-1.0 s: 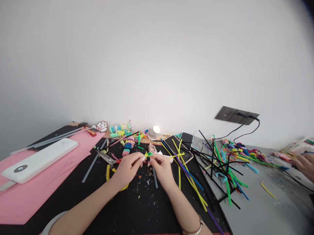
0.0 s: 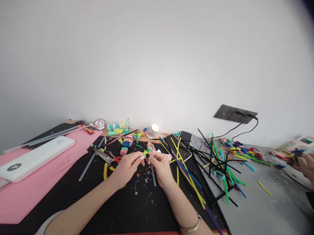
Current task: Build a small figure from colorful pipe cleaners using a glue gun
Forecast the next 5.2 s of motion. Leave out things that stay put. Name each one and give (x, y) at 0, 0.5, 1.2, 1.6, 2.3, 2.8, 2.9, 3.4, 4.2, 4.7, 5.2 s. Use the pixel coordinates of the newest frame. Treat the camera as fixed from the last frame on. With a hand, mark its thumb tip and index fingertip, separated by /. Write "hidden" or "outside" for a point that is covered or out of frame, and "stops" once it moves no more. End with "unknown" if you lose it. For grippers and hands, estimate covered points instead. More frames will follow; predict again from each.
yellow and green pipe cleaner figure: (147, 152) (148, 152) (147, 153) (146, 153) (138, 146) (133, 143) (134, 145) (141, 158) (135, 153) stops
pink glue gun: (151, 148) (151, 148) (151, 148) (151, 148) (151, 148) (151, 148) (151, 148) (156, 154) (159, 150) (153, 154) (153, 153)
left hand: (143, 156)/(144, 164) (143, 155)/(146, 152) (144, 156)/(146, 153) (145, 155)/(146, 151) (133, 144)/(133, 144) (120, 142)/(121, 138) (120, 141)/(120, 137) (141, 152)/(139, 155) (136, 149)/(134, 152) stops
right hand: (147, 155)/(148, 161) (149, 155)/(147, 159) (148, 156)/(144, 158) (148, 157)/(144, 157) (158, 151)/(155, 153) (177, 145)/(172, 148) (178, 145)/(173, 147) (164, 157)/(160, 147) (157, 155)/(155, 152) (151, 158)/(148, 156) (152, 158)/(150, 158)

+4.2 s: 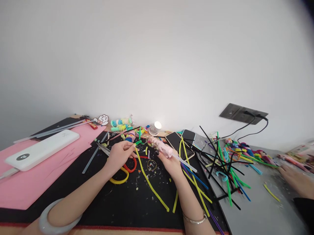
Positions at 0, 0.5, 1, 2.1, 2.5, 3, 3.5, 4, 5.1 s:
pink glue gun: (162, 148) (155, 151) (155, 150) (152, 152) stops
right hand: (159, 152)/(157, 149) (153, 156)/(150, 154) (154, 155)/(152, 155) (155, 156)/(150, 157) stops

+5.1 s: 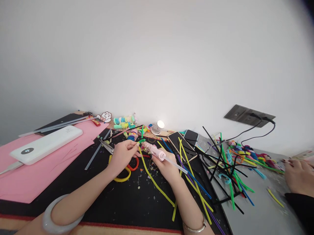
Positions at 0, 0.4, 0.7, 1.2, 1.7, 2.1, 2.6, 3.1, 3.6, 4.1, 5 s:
yellow and green pipe cleaner figure: (140, 149) (139, 144) (140, 144) (143, 148) (149, 151) (153, 156) (154, 161) (154, 164) (150, 149) (148, 150) (154, 161)
pink glue gun: (156, 151) (161, 148) stops
left hand: (142, 144)/(140, 147) (140, 141)/(138, 144) (141, 141)/(138, 145) (144, 144)/(142, 149) (146, 149)/(145, 152) (147, 157)/(146, 161) (148, 160)/(150, 167) (150, 163)/(151, 168) (148, 148)/(145, 154) (147, 148)/(143, 154) (148, 161)/(147, 167)
right hand: (155, 155)/(151, 155) (162, 152)/(158, 147) (166, 155)/(165, 145) (143, 162)/(147, 159) (155, 154)/(155, 159) (159, 151)/(158, 157) (160, 148)/(160, 157) (156, 152)/(160, 159) (156, 152)/(160, 158) (153, 158)/(154, 164) (160, 151)/(161, 160)

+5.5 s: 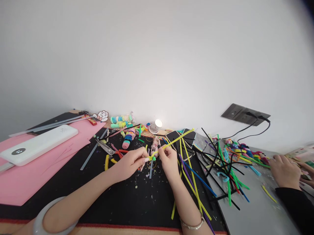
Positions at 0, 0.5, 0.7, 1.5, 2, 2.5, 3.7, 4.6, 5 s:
yellow and green pipe cleaner figure: (153, 157) (148, 146) (145, 145) (147, 148) (149, 156) (151, 156) (146, 149) stops
left hand: (148, 158)/(146, 163) (144, 146)/(139, 153) (143, 145)/(138, 151) (143, 149)/(137, 154) (148, 159)/(142, 163) (149, 155)/(141, 161) (145, 147)/(142, 153) (143, 151)/(144, 147) (144, 151)/(144, 147)
right hand: (159, 147)/(159, 154) (156, 149)/(158, 156) (153, 152)/(155, 159) (154, 150)/(155, 159) (153, 149)/(155, 162) (155, 151)/(155, 159) (151, 155)/(150, 159) (154, 150)/(154, 157) (154, 149)/(154, 157)

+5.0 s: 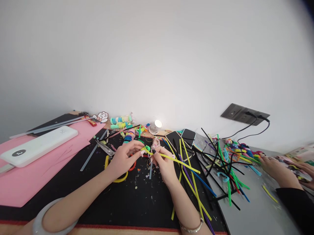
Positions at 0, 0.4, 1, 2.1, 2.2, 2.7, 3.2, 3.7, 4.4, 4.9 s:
yellow and green pipe cleaner figure: (148, 150) (149, 151) (149, 153) (151, 159) (152, 160) (152, 160) (147, 148) (145, 150) (152, 161) (152, 161)
left hand: (144, 151)/(144, 148) (146, 152)/(148, 151) (146, 153)/(147, 157) (147, 162)/(149, 167) (146, 165)/(148, 170) (149, 163)/(149, 171) (143, 148)/(144, 152) (143, 151)/(140, 157) (146, 163)/(146, 171) (146, 164)/(147, 170)
right hand: (154, 150)/(154, 158) (154, 150)/(155, 158) (152, 151)/(154, 159) (154, 152)/(156, 159) (155, 151)/(156, 157) (153, 150)/(156, 156) (152, 152)/(154, 158) (149, 157)/(151, 163) (157, 148)/(157, 156) (157, 148)/(159, 155)

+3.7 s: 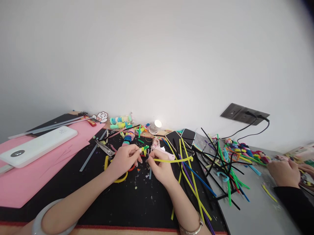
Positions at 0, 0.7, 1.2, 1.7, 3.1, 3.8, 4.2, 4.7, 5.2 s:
yellow and green pipe cleaner figure: (145, 150) (152, 161) (152, 161) (153, 160) (147, 151) (141, 157) (146, 157) (147, 155) (138, 149)
pink glue gun: (158, 148) (158, 148) (158, 148) (158, 148) (158, 148) (157, 150) (158, 150) (173, 139) (172, 140)
left hand: (143, 151)/(140, 158) (146, 163)/(145, 171) (146, 164)/(147, 170) (149, 161)/(149, 168) (142, 148)/(140, 154) (140, 152)/(137, 155) (146, 151)/(142, 157) (146, 149)/(144, 154) (139, 143)/(135, 149)
right hand: (149, 157)/(151, 163) (157, 148)/(157, 156) (157, 148)/(158, 155) (151, 153)/(155, 160) (161, 146)/(161, 151) (164, 153)/(163, 146) (162, 157)/(162, 148) (173, 147)/(176, 139) (167, 145)/(167, 142)

